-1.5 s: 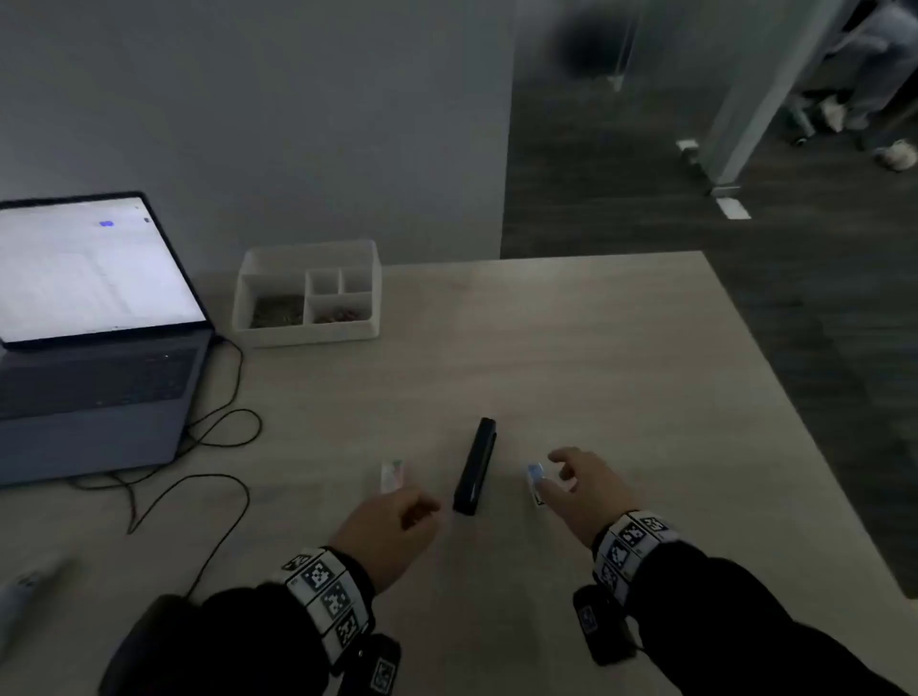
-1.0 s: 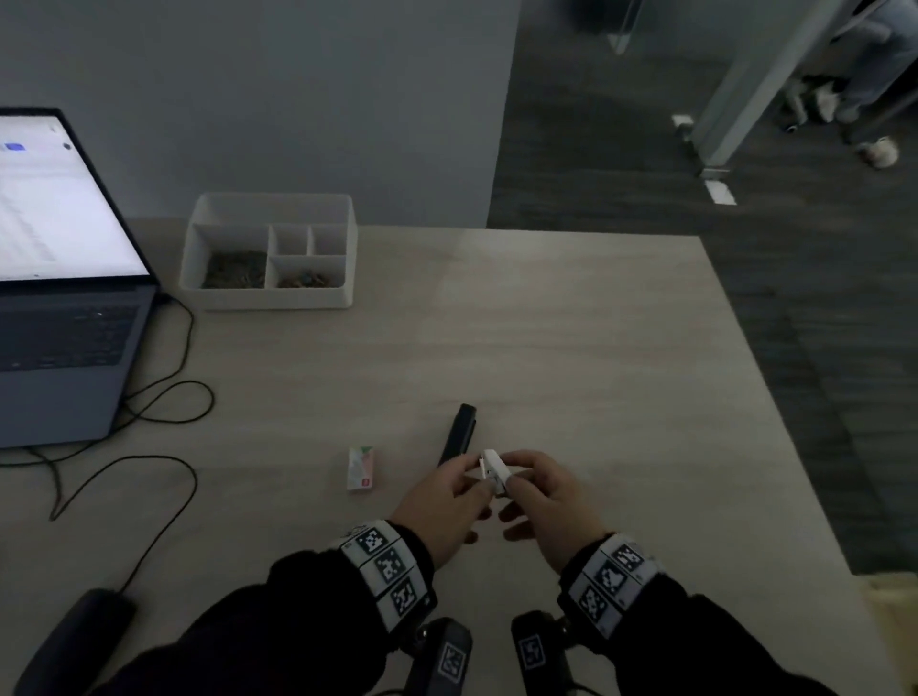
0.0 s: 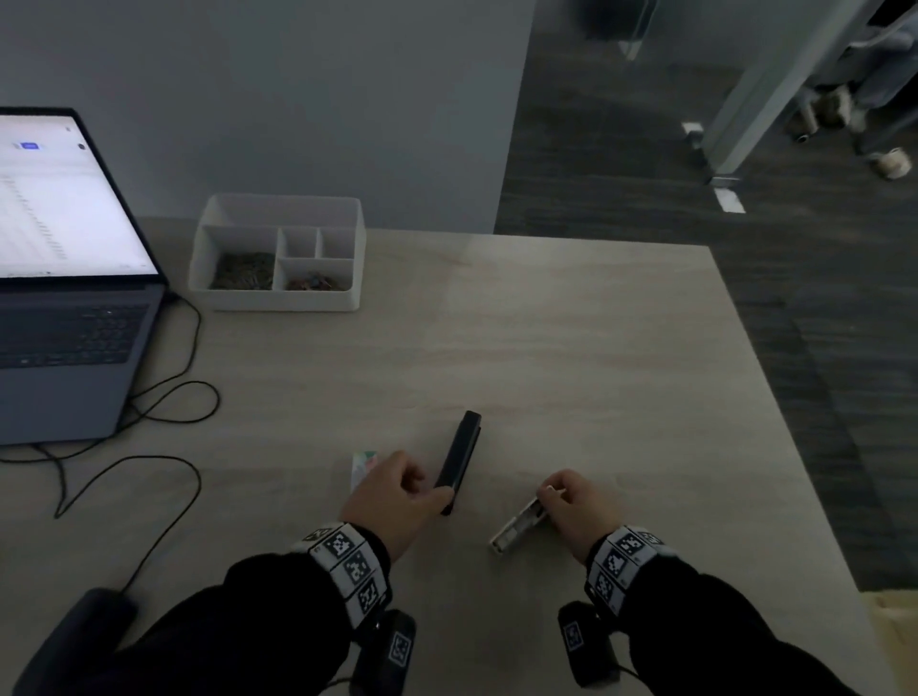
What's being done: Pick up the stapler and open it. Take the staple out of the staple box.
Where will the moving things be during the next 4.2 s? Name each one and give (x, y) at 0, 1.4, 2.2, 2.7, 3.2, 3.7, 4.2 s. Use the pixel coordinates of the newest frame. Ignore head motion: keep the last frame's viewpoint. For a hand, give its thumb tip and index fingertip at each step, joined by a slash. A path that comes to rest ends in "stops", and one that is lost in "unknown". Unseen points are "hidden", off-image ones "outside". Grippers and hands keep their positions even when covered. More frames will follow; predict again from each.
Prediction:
long black stapler: (458, 461) (518, 456) (501, 456) (490, 462) stops
small staple box: (363, 468) (363, 468) (363, 468) (364, 468) (421, 487) (435, 519) (408, 494)
left hand: (451, 490)/(425, 487) (461, 478)/(465, 457) (449, 510)/(456, 489) (385, 474)/(347, 466) (438, 501)/(425, 482) (440, 532)/(445, 479) (420, 490)/(396, 486)
right hand: (535, 488)/(541, 499) (546, 411)/(527, 422) (542, 423)/(565, 424) (538, 424)/(539, 417) (441, 482)/(443, 465) (448, 490)/(444, 496) (442, 512)/(442, 501)

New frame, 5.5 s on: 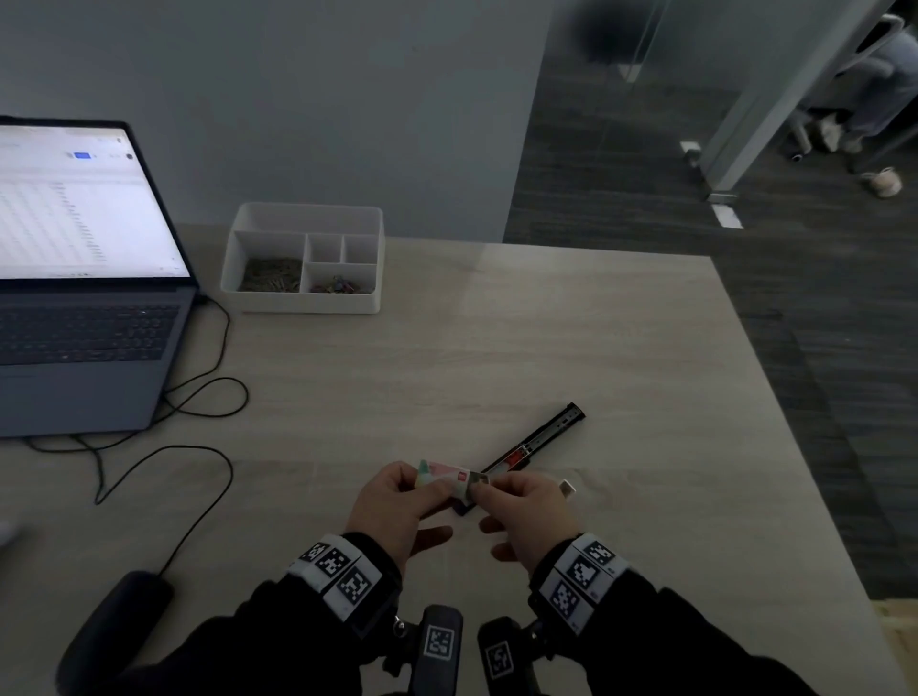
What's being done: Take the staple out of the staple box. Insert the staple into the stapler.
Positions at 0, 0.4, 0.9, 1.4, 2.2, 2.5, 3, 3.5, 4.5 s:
small staple box: (446, 479) (431, 488) (407, 510) (390, 499) stops
strip of staples: hidden (487, 493) (507, 502) (499, 501) (489, 513) (487, 506) (496, 467) (493, 470) (472, 474)
left hand: (454, 480)/(427, 487) (427, 483)/(408, 477) (404, 507)/(386, 484) (491, 506)/(513, 505) (490, 520)/(500, 515) (485, 501)/(492, 506) (456, 475)/(464, 477) (458, 475)/(465, 479) (468, 471)/(478, 473)
right hand: (471, 481)/(473, 491) (480, 495)/(491, 503) (497, 507)/(502, 514) (499, 501)/(502, 515) (491, 519)/(496, 517) (494, 510)/(499, 510) (499, 459)/(504, 466) (491, 461)/(497, 470) (476, 471)/(478, 472)

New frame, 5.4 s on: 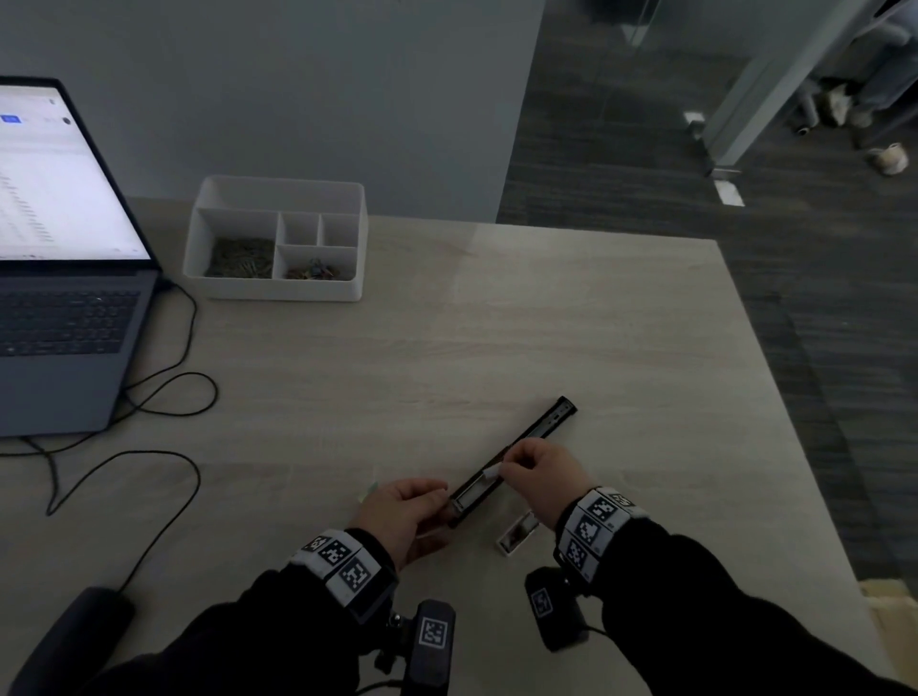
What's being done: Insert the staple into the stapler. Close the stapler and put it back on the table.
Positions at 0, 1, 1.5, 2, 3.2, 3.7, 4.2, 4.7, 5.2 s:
long black stapler: (509, 456) (514, 459) (514, 459) (514, 459) (514, 459) (514, 460) (512, 453) (484, 490) (495, 483)
strip of staples: (492, 471) (483, 499) (533, 518) hidden hidden hidden hidden hidden hidden
left hand: (447, 492)/(450, 486) (482, 509)/(477, 493) (527, 528)/(533, 511) (527, 546)/(509, 530) (510, 552)/(513, 531) (471, 497)/(462, 479) (475, 504)/(479, 481) (480, 529)/(477, 502) (488, 513)/(482, 486)
right hand: (501, 465)/(504, 471) (481, 500)/(489, 513) (535, 516)/(541, 524) (538, 514)/(536, 516) (508, 542)/(519, 527) (542, 473)/(555, 477) (571, 404)/(575, 401) (466, 517)/(480, 489) (513, 526)/(538, 507)

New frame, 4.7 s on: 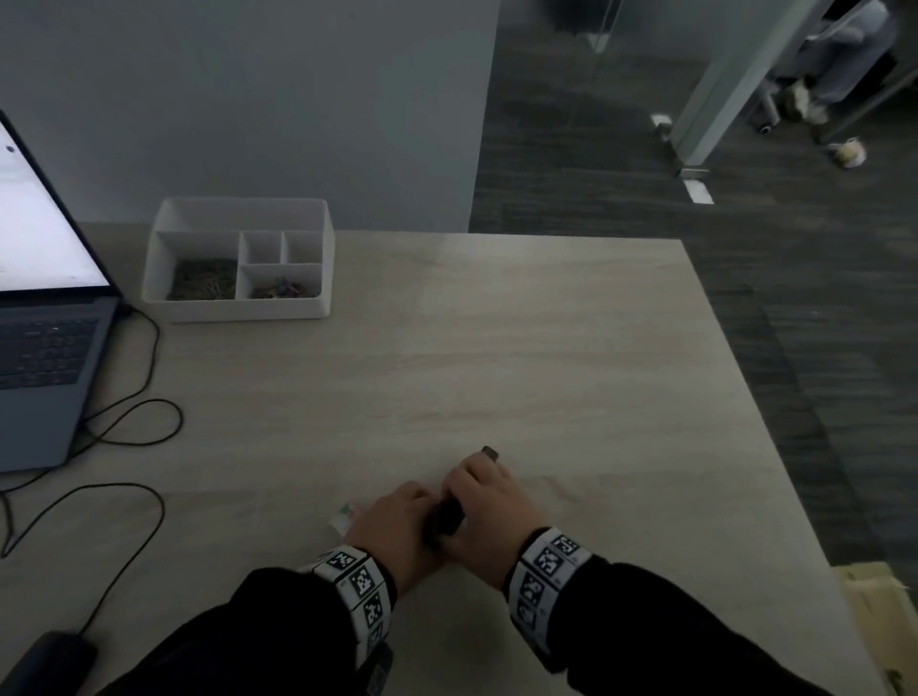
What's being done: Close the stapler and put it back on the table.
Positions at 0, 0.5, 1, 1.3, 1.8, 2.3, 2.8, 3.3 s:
long black stapler: (456, 502) (468, 495) (451, 443) (449, 421) stops
small blue and white stapler: (503, 539) (509, 536) (514, 467) (510, 436) stops
small staple box: (343, 519) (343, 519) (343, 519) (357, 532) (380, 552) (412, 559) (396, 551) (361, 469)
left hand: (455, 542)/(452, 515) (461, 526)/(456, 498) (458, 472)/(439, 471) (461, 439)/(438, 442) (370, 545)/(399, 506) (413, 582)/(424, 544) (404, 566)/(409, 521) (373, 443)/(355, 445)
right hand: (438, 532)/(452, 502) (488, 537)/(513, 516) (507, 475)/(511, 449) (506, 433)/(505, 418) (497, 508)/(496, 473) (427, 553)/(430, 558) (398, 550)/(411, 556) (447, 510)/(444, 519)

